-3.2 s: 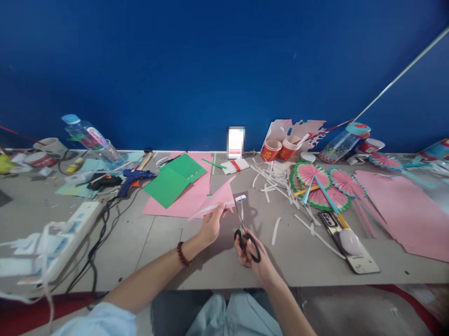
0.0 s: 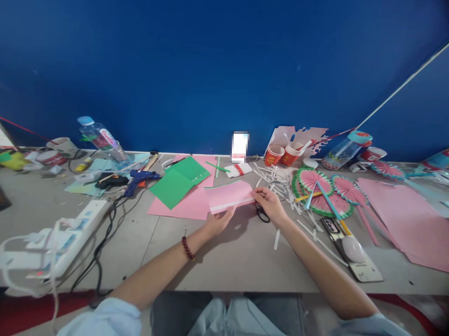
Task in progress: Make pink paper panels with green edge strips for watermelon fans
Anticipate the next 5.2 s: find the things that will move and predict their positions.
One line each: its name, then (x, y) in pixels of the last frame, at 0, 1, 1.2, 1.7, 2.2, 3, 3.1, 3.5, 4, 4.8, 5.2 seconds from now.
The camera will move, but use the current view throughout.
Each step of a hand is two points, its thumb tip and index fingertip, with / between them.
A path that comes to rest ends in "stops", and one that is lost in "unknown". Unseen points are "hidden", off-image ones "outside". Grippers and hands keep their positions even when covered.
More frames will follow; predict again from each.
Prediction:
right hand: (252, 192)/(253, 194) (240, 214)/(233, 212) (240, 215)/(233, 214) (241, 214)/(234, 215) (241, 213)/(237, 214) (243, 212)/(236, 207) (243, 211)/(235, 208) (242, 212)/(235, 210) (241, 217)/(233, 215) (241, 217)/(234, 214) (243, 212)/(237, 214)

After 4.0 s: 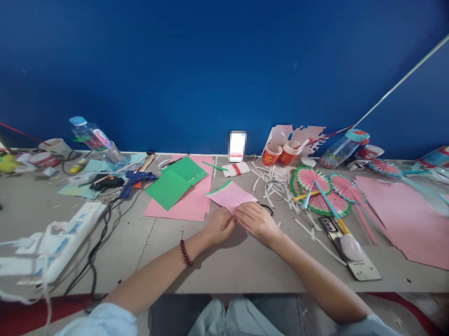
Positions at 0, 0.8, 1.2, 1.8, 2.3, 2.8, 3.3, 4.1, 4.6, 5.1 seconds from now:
black-handled scissors: (267, 208) (267, 208) (267, 208) (267, 208) (267, 208) (260, 211) (270, 194) stops
pink paper panel with green edge: (232, 196) (232, 195) (230, 196) (245, 196) (234, 192) (233, 191) (231, 196) (236, 202) (235, 208) (234, 207)
left hand: (236, 218)/(239, 221) (236, 218)/(240, 220) (237, 218)/(241, 220) (234, 214)/(244, 211) (231, 210)/(242, 211) (232, 208)/(239, 215) (239, 213)/(249, 216) (231, 215)/(236, 206) (232, 223)/(235, 211) (232, 224)/(236, 211)
right hand: (239, 217)/(230, 216) (238, 217)/(232, 215) (240, 213)/(235, 215) (289, 179)/(288, 183) (286, 188)/(285, 188) (264, 213)/(266, 212) (274, 197)/(275, 198) (232, 166)/(227, 166) (215, 162)/(217, 161) (216, 164)/(216, 164)

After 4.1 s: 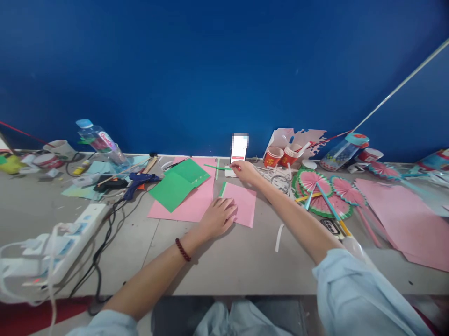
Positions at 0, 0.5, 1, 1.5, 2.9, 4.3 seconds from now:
pink paper panel with green edge: (239, 203) (238, 209) (238, 209) (238, 209) (247, 224) (250, 225)
thin pale green paper strip: (217, 169) (217, 169) (218, 170) (214, 158) (231, 198) (235, 201)
left hand: (235, 217)/(240, 207) (236, 224)/(239, 213) (236, 226)/(239, 213) (238, 228)/(240, 214) (234, 212)/(235, 217) (237, 240)/(239, 229)
right hand: (235, 168)/(230, 168) (218, 164)/(220, 163) (219, 166)/(218, 165) (220, 148)/(216, 149) (238, 198)/(231, 197) (237, 201)/(238, 204)

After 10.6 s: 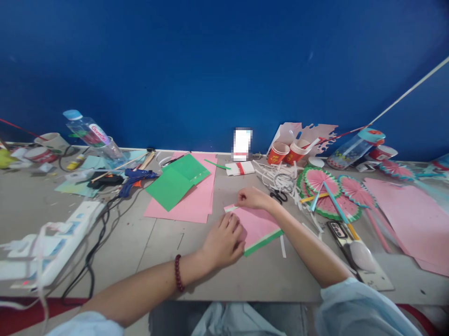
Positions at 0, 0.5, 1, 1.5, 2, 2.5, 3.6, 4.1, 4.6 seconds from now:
left hand: (243, 243)/(242, 227) (243, 243)/(243, 229) (242, 242)/(242, 227) (242, 243)/(241, 215) stops

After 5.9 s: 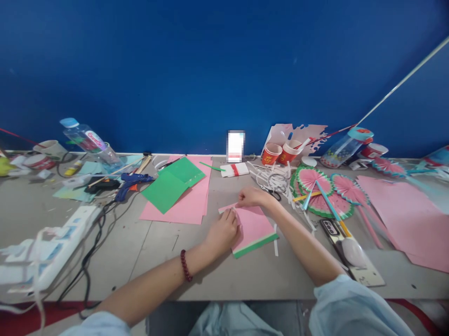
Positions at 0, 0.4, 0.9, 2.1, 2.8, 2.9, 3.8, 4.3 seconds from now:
right hand: (237, 207)/(243, 207) (237, 207)/(243, 207) (239, 207)/(245, 206) (244, 204)/(248, 204) (244, 204)/(249, 204) (245, 204)/(249, 205) (245, 201)/(251, 201) (243, 204)/(251, 198)

